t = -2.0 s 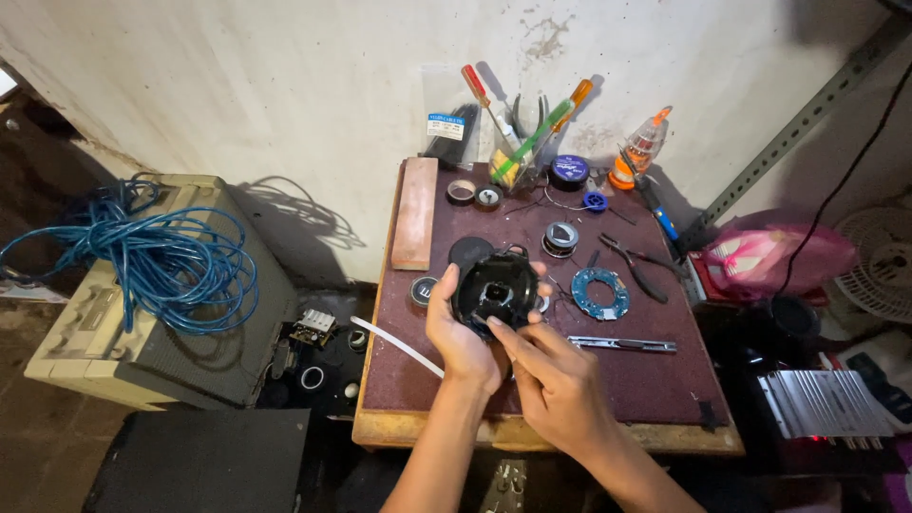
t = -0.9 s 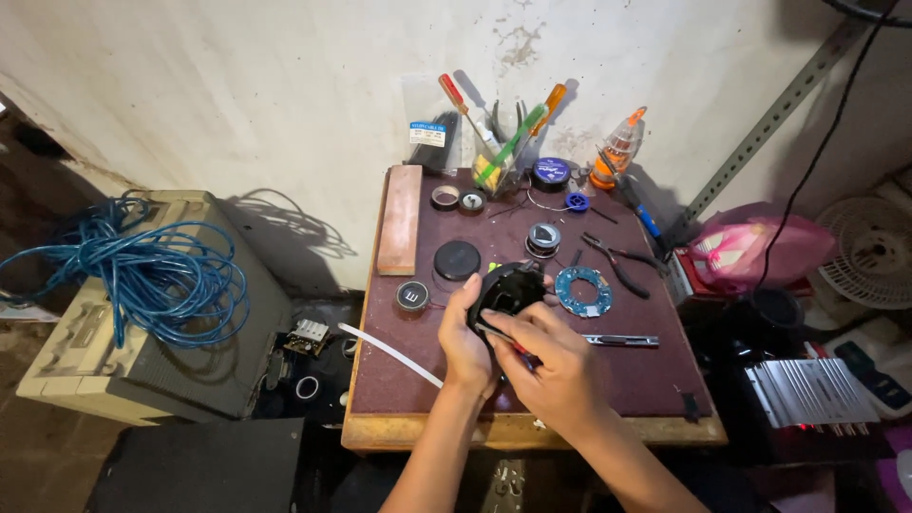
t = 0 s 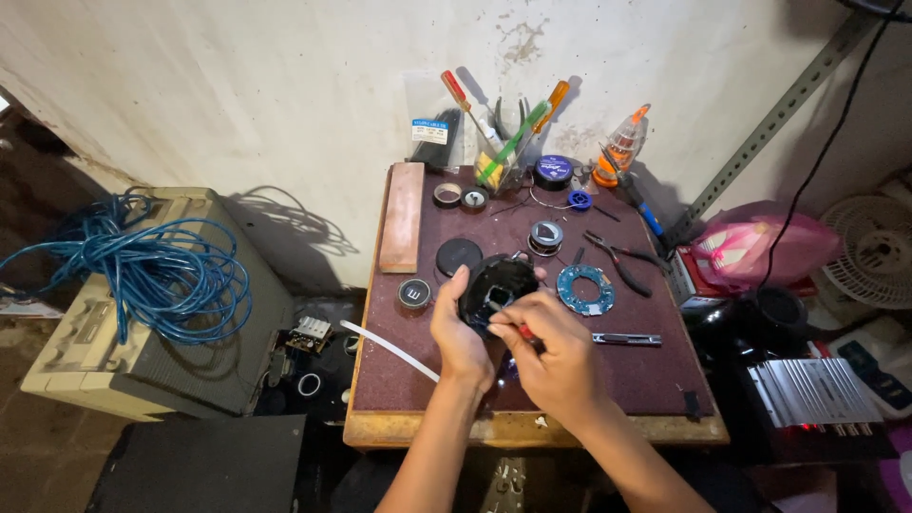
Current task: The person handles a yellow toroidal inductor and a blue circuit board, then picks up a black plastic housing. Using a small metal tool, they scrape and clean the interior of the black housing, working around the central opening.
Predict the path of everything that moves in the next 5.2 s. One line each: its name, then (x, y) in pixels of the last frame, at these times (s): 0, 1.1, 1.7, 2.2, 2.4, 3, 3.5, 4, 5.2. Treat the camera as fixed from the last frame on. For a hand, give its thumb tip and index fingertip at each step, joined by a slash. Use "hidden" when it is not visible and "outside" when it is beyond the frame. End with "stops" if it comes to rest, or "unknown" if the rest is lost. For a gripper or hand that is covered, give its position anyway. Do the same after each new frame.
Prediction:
round black plastic housing: (499, 294) (516, 296) (488, 294) (482, 299) (488, 302) (478, 298) (479, 300) (481, 299) (474, 301)
small red-handled screwdriver: (519, 325) (525, 328) (533, 311) (494, 353) (496, 354) (488, 352) (490, 353) (486, 355) (493, 351)
left hand: (463, 263)/(517, 260) (483, 279)/(535, 270) (446, 276)/(512, 248) (437, 287)/(508, 252) (451, 297)/(516, 257) (439, 296)/(496, 255) (437, 293)/(500, 257) (444, 295)/(503, 256) (427, 287)/(499, 256)
right hand: (496, 320)/(494, 321) (508, 329)/(512, 324) (544, 330)/(518, 320) (506, 367)/(485, 355) (505, 368)/(484, 358) (495, 364)/(482, 359) (498, 357)/(496, 371) (493, 363)/(487, 374) (504, 362)/(493, 367)

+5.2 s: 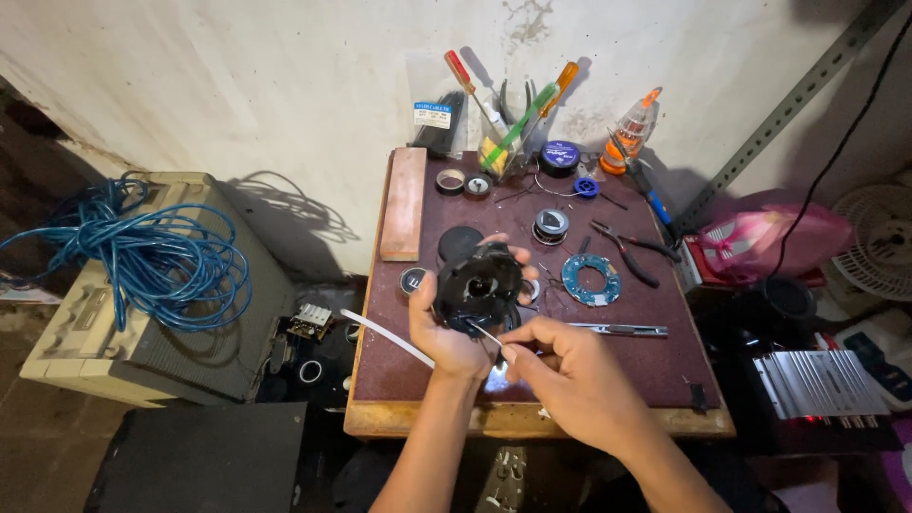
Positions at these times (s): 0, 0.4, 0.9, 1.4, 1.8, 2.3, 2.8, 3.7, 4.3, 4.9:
round black plastic housing: (477, 289) (473, 287) (469, 284) (487, 286) (483, 282) (496, 276) (503, 278) (469, 279) (468, 281) (471, 286)
small red-handled screwdriver: (496, 341) (490, 340) (492, 335) (498, 336) (511, 316) (486, 324) (489, 330) (542, 345) (515, 339) (497, 329)
left hand: (429, 275)/(504, 243) (425, 275)/(496, 243) (419, 269)/(489, 245) (440, 258)/(512, 249) (437, 255)/(503, 244) (467, 246)/(514, 241) (473, 246)/(514, 245) (418, 256)/(488, 234) (412, 259)/(489, 233) (418, 263)/(490, 237)
right hand: (508, 352)/(496, 357) (500, 354)/(490, 354) (504, 351)/(494, 345) (512, 353)/(502, 332) (517, 327)/(516, 317) (489, 308)/(488, 316) (490, 306)/(485, 313) (528, 348)/(568, 362) (530, 350)/(509, 341) (511, 344)/(509, 335)

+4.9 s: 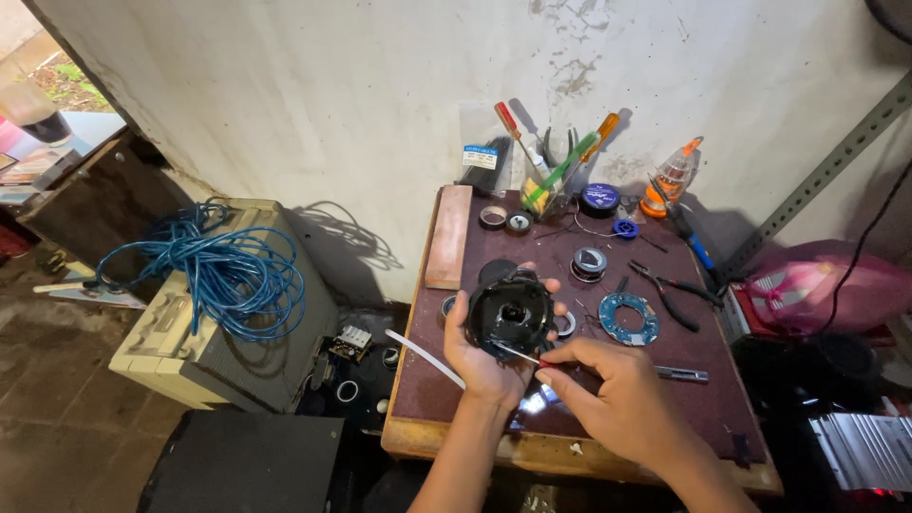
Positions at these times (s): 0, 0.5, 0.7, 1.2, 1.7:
round black plastic housing: (510, 316) (508, 316) (504, 314) (490, 312) (496, 312)
small red-handled screwdriver: (533, 359) (525, 363) (521, 363) (512, 364) (513, 365)
left hand: (462, 292)/(530, 272) (461, 299)/(528, 274) (459, 299)/(520, 272) (446, 302)/(500, 269) (453, 301)/(511, 271)
right hand: (546, 375)/(545, 366) (537, 372)/(530, 374) (530, 377)/(523, 362) (520, 381)/(515, 366) (523, 382)/(517, 370)

